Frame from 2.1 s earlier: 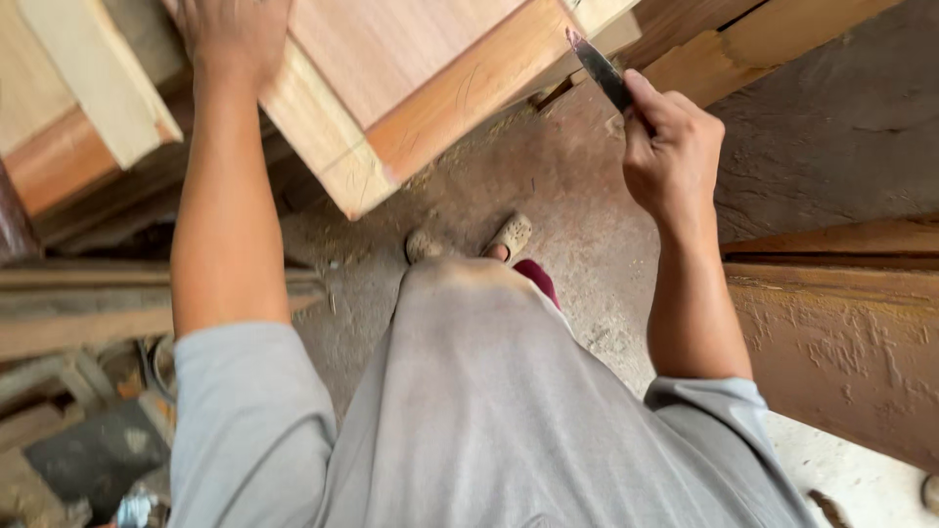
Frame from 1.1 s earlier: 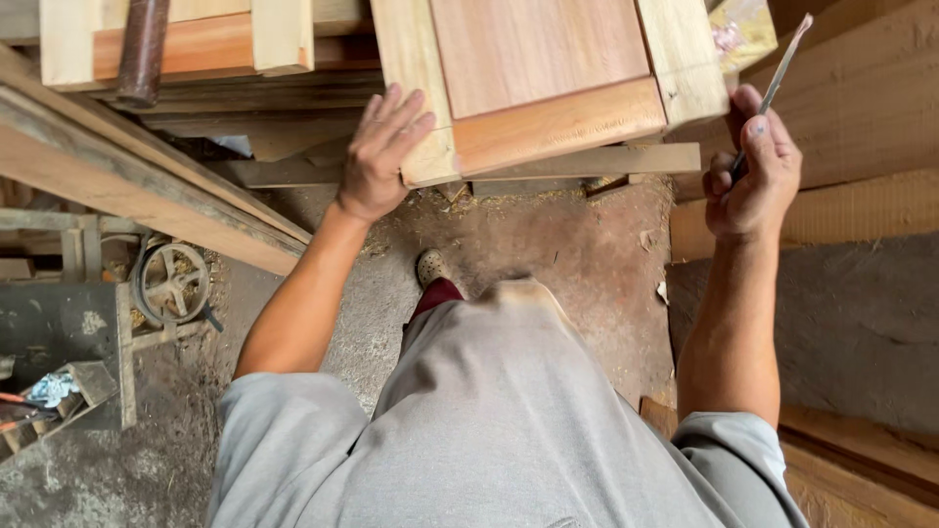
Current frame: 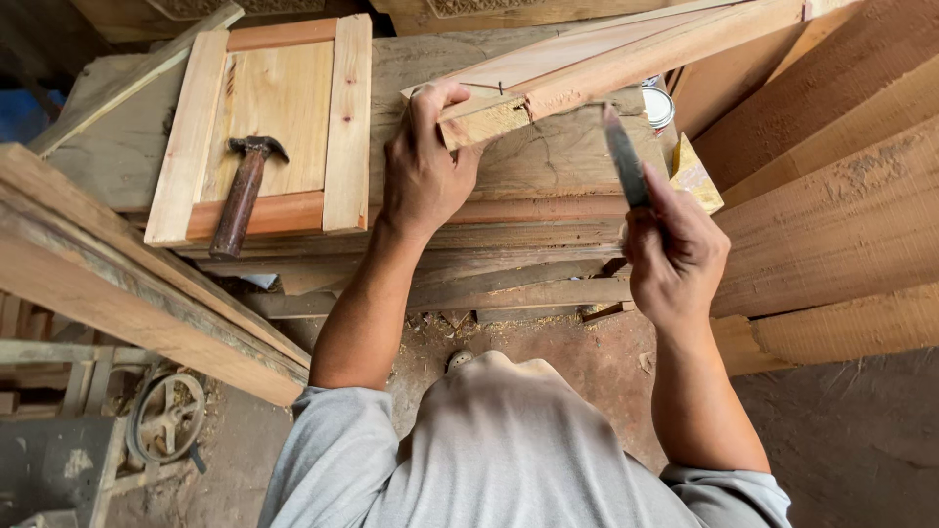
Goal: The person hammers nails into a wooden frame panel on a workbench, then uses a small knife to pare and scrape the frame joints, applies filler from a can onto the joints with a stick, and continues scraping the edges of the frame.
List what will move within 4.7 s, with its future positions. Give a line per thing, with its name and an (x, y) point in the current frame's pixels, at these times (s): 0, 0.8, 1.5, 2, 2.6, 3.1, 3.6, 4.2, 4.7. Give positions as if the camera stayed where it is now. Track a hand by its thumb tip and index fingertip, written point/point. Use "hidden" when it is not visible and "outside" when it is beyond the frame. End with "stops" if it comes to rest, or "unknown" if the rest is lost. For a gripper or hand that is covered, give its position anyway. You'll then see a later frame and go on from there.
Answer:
wooden frame panel with pinkish center: (602, 51) (604, 37) (622, 50) (610, 64) (607, 65) (603, 73) (604, 69) stops
small knife with dark handle: (632, 179) (600, 115) (611, 158) (581, 168) (574, 183) (577, 175) (589, 176) (582, 158) (589, 146)
left hand: (481, 119)/(455, 91) (473, 101)/(424, 34) (462, 120)/(433, 58) (466, 131)/(441, 73) (462, 132)/(443, 74) (471, 139)/(446, 79) (469, 135)/(448, 78) (467, 136)/(447, 76) (465, 129)/(444, 68)
right hand: (636, 213)/(631, 169) (611, 150)/(609, 114) (633, 182)/(634, 141) (611, 206)/(601, 173) (601, 224)/(588, 192) (603, 221)/(588, 179) (628, 205)/(602, 169) (633, 195)/(607, 162) (637, 184)/(604, 153)

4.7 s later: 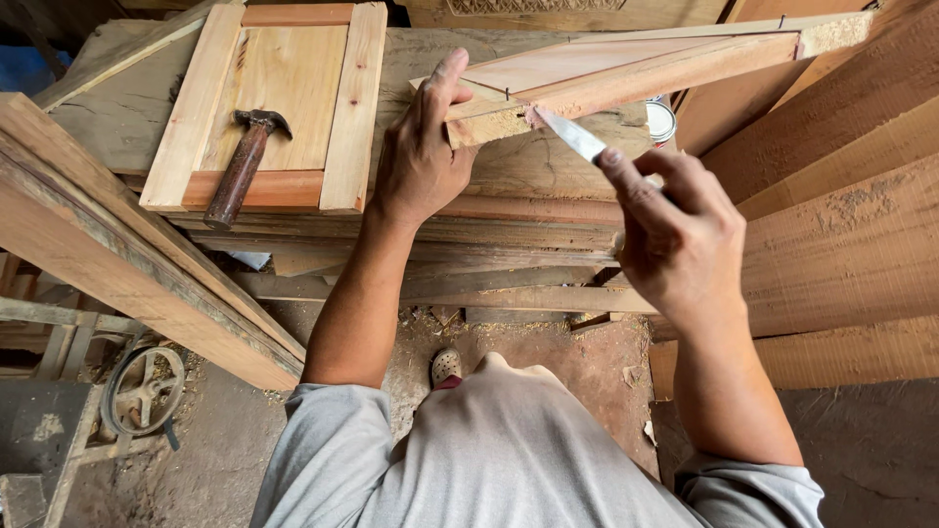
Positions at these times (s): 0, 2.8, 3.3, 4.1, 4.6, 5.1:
wooden frame panel with pinkish center: (616, 70) (364, 77) (607, 60) (611, 58) (642, 68) (637, 72)
small knife with dark handle: (588, 147) (697, 247) (656, 224) (560, 162) (625, 177) (613, 181)
left hand: (471, 122)/(456, 57) (369, 88)/(319, 55) (509, 125)/(489, 94) (516, 114)/(472, 64) (507, 128)/(485, 85) (504, 134)/(484, 96)
right hand: (632, 188)/(602, 153) (697, 259)/(692, 251) (666, 264)/(655, 244) (565, 203)/(576, 161) (645, 230)/(646, 191) (647, 231)/(641, 193)

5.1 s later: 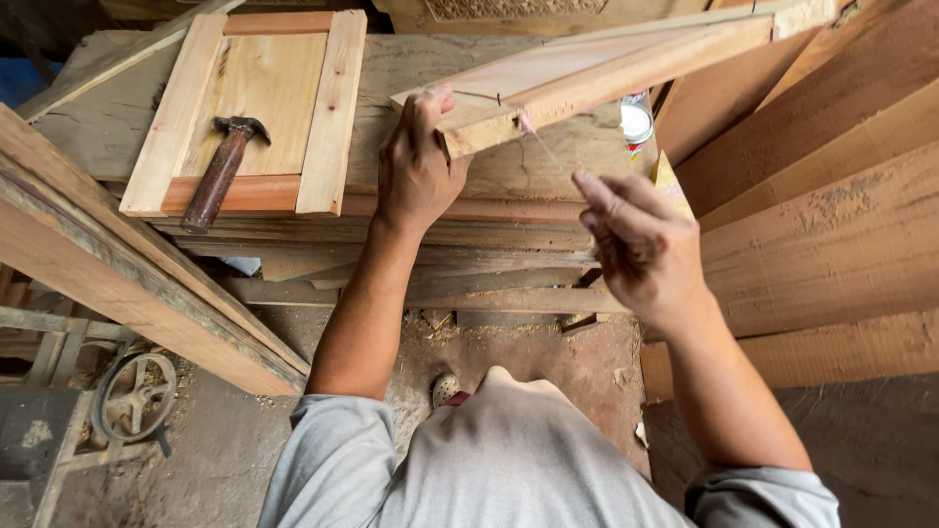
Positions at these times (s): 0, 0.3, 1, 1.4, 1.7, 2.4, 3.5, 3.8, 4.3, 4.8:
wooden frame panel with pinkish center: (587, 66) (586, 69) (588, 74) (580, 74) (581, 78) (583, 73) (595, 86) (581, 87) (590, 83) (588, 79)
small knife with dark handle: (562, 167) (559, 166) (566, 171) (554, 173) (569, 171) (569, 149) (567, 197) (563, 187) (579, 181) (571, 182)
right hand: (597, 214)/(586, 177) (584, 213)/(576, 169) (596, 218)/(587, 184) (579, 217)/(573, 178) (609, 209)/(587, 175) (572, 192)/(572, 153) (581, 225)/(578, 190) (578, 212)/(575, 177) (610, 212)/(593, 177) (604, 211)/(591, 175)

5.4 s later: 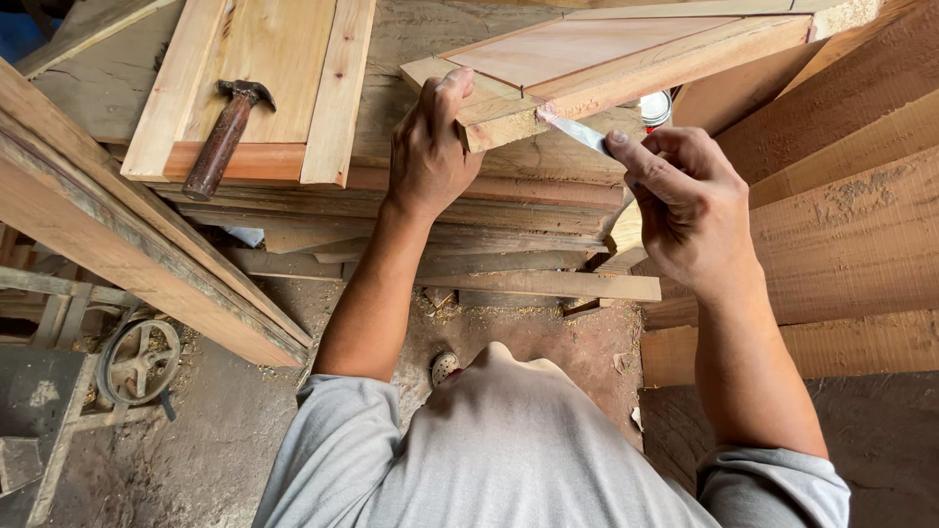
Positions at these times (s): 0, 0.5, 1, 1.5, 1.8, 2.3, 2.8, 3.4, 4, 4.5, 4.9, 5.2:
wooden frame panel with pinkish center: (616, 54) (615, 55) (607, 54) (607, 52) (603, 57) (606, 51) (598, 59) (595, 61) (571, 42) (548, 107) (529, 169) (496, 181)
small knife with dark handle: (599, 142) (595, 136) (593, 146) (587, 151) (601, 151) (595, 151) (565, 161) (598, 141) (656, 94) (759, 223) (692, 267) (696, 236)
left hand: (485, 111)/(466, 72) (488, 113)/(466, 71) (479, 110)/(464, 76) (487, 110)/(466, 72) (483, 108)/(463, 73) (483, 111)/(463, 72) (487, 114)/(462, 78) (487, 113)/(463, 77) (496, 85)/(454, 37) (489, 137)/(465, 112) (446, 247)/(456, 236) (419, 240)/(414, 225)
right hand: (632, 169)/(612, 133) (659, 168)/(608, 135) (629, 182)/(609, 149) (631, 191)/(600, 151) (635, 203)/(621, 158) (611, 205)/(608, 159) (581, 214)/(586, 171) (619, 191)/(613, 153) (677, 129)/(673, 80) (763, 252)/(763, 225) (703, 279)/(697, 262) (709, 241)/(701, 228)

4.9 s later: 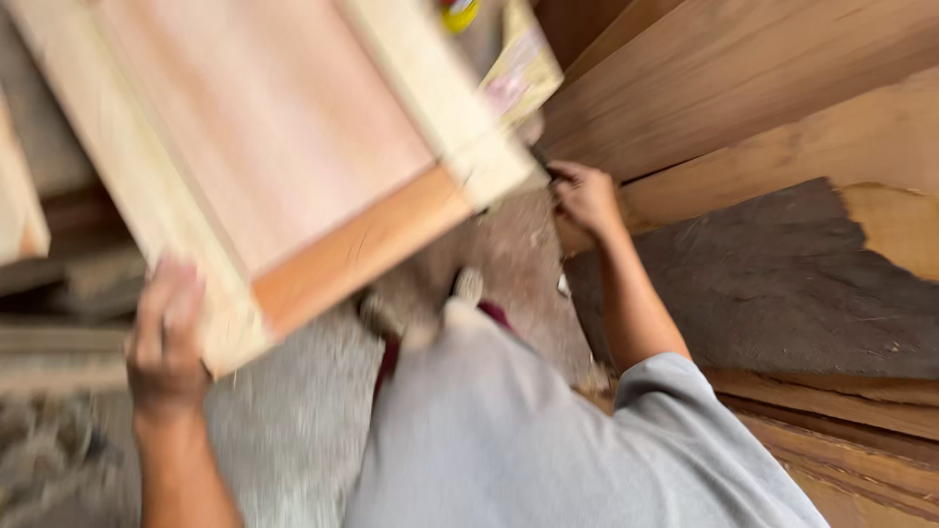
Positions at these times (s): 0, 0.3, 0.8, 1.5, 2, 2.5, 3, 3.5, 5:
wooden frame panel with pinkish center: (279, 125) (265, 138) (297, 159) (295, 189) (251, 113) (242, 92) (244, 88) (253, 73) (248, 49)
small knife with dark handle: (541, 164) (538, 124) (532, 114) (567, 199) (463, 212) (440, 179) (437, 171) (448, 171) (412, 175)
left hand: (201, 283)/(198, 271) (187, 263)/(162, 252) (349, 304)/(310, 262) (328, 248)/(347, 208) (281, 158)/(305, 107) (282, 152)/(306, 96) (286, 145)/(310, 89) (285, 131)/(313, 71) (275, 113)/(315, 58)
right hand: (555, 176)/(546, 156) (552, 126)/(541, 112) (555, 115)/(532, 106) (567, 216)/(565, 208) (494, 249)/(481, 224) (454, 214)/(449, 182) (448, 207)/(445, 172) (465, 226)/(460, 187) (440, 221)/(427, 183)

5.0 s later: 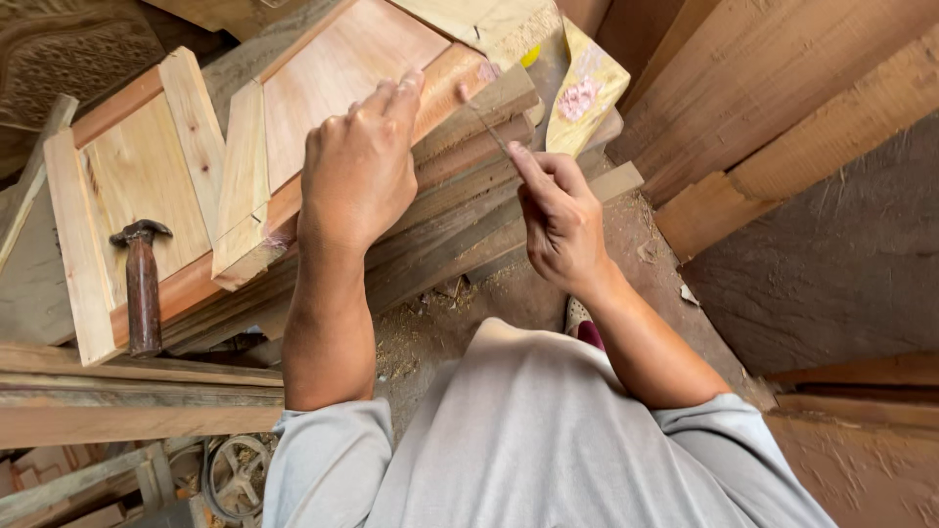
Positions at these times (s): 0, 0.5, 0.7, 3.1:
small knife with dark handle: (497, 141) (545, 107) (521, 117) outside
right hand: (531, 183)/(512, 140) (551, 166)/(543, 117) (545, 171)/(532, 121) outside

